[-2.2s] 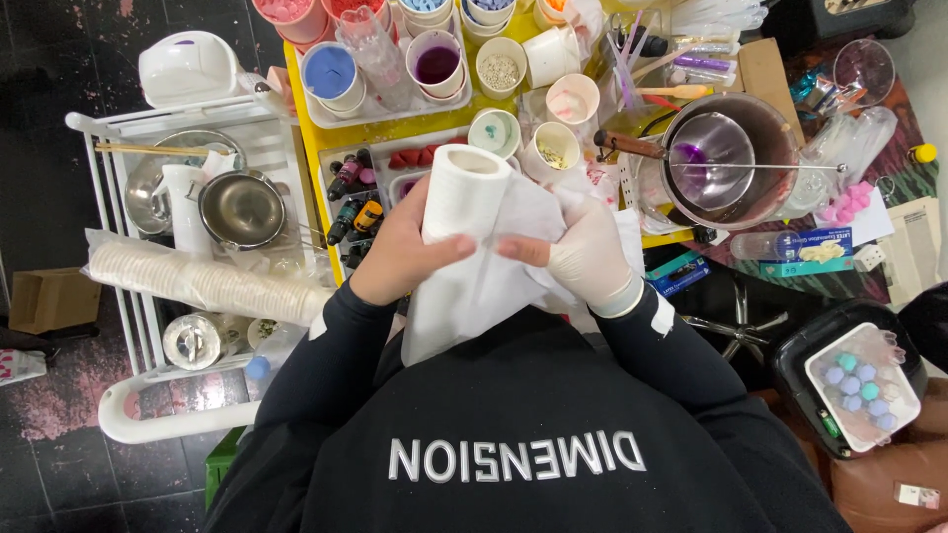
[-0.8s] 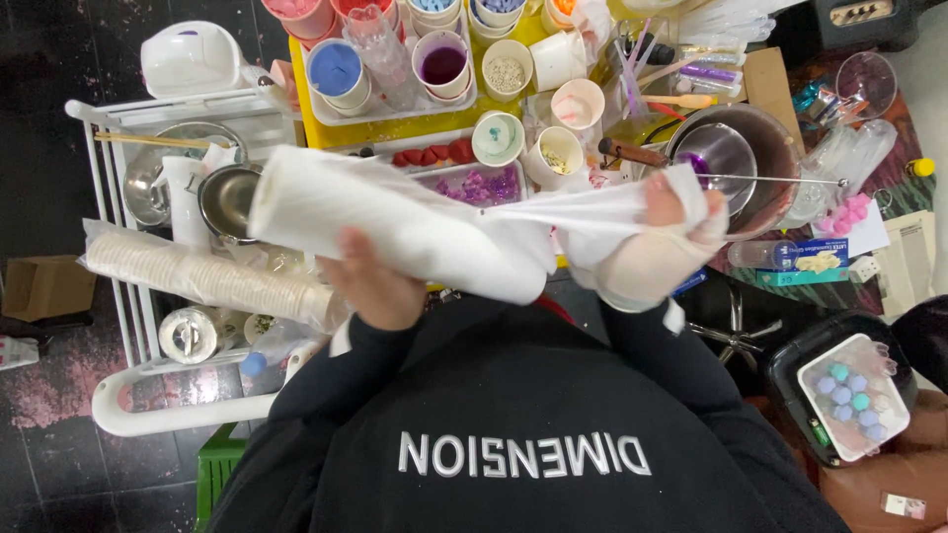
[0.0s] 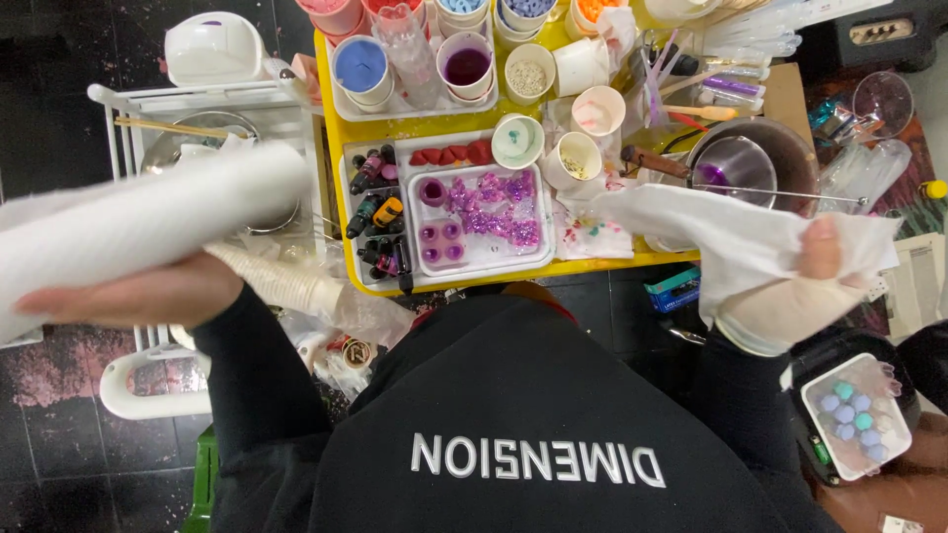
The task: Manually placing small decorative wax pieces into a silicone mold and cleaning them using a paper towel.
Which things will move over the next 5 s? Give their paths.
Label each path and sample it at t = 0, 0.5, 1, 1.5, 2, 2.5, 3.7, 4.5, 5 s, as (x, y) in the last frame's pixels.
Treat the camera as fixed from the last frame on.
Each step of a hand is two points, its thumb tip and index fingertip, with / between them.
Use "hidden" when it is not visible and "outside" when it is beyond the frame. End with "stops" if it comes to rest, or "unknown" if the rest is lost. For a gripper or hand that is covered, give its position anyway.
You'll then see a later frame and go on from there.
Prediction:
white paper towel roll: (141, 225) (220, 102) (243, 100) (253, 99) stops
white paper towel sheet: (748, 240) (703, 279) (652, 258) (617, 237) (658, 243) (712, 231) (589, 204) (577, 238) (575, 249)
left hand: (130, 226)/(31, 279) (241, 95)/(151, 91) (259, 93)/(193, 82) (260, 111)/(157, 120) (577, 271)/(556, 140) (644, 254)/(642, 191) (519, 213)/(495, 156) (462, 223)/(491, 204) (463, 209)/(506, 205)
right hand: (825, 227)/(844, 219) (774, 272)/(755, 297) (703, 250)/(697, 283) (661, 206)/(637, 233) (765, 141)/(719, 220) (801, 138)/(778, 200) (687, 185)/(669, 147) (693, 196)/(684, 181) (722, 225)/(707, 218)

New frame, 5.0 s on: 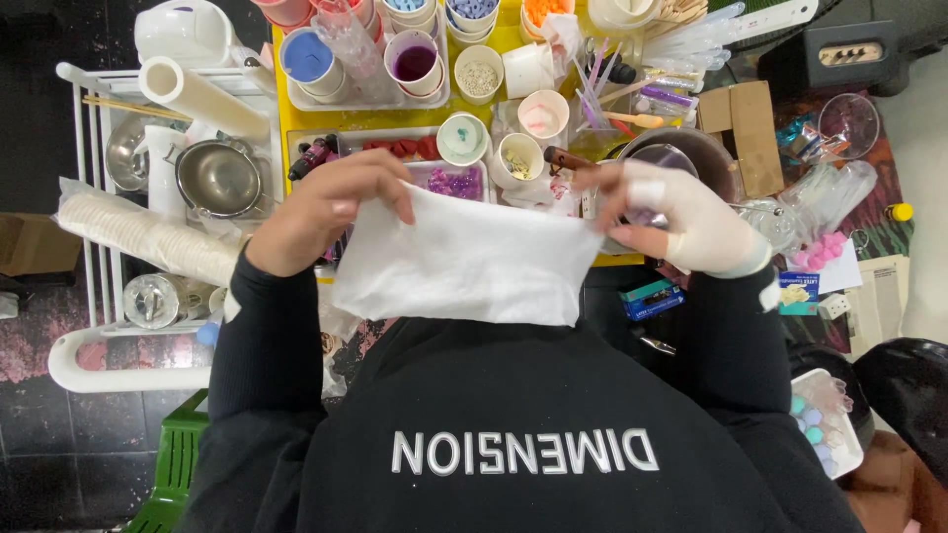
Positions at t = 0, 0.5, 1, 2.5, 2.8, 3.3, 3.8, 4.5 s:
white paper towel sheet: (467, 259) (508, 272) (533, 296) (539, 264) (548, 268) (588, 292) (587, 277) (566, 257)
left hand: (347, 217)/(400, 214) (445, 223)/(439, 198) (527, 268)/(537, 236) (508, 265)/(512, 259) (485, 256)/(516, 254) (531, 280)/(552, 277) (462, 248)/(466, 214) (468, 246)/(468, 213)
right hand: (617, 241)/(603, 234) (535, 288)/(524, 254) (542, 300)/(528, 256) (564, 264)/(557, 256) (612, 255)/(577, 266) (578, 301)/(598, 290) (575, 285)/(581, 263) (559, 266)/(561, 248)

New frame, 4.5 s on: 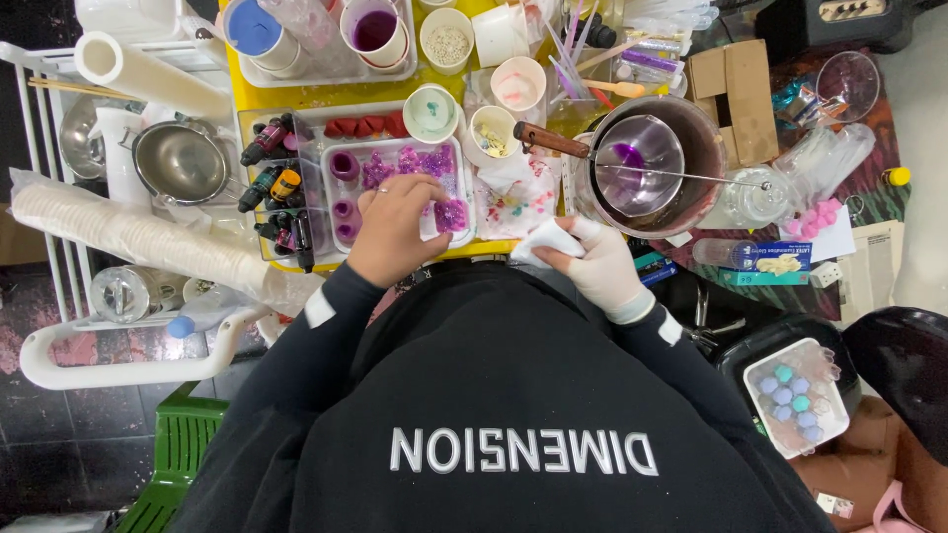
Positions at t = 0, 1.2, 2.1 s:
white paper towel sheet: (545, 244) (521, 234) (517, 209)
purple glittery wax piece: (452, 216) (452, 217) (492, 233)
left hand: (442, 236)/(440, 202) (457, 241)/(432, 200) (497, 270)/(488, 194)
right hand: (538, 255)/(540, 234) (546, 250)/(537, 245) (514, 228)/(508, 194)

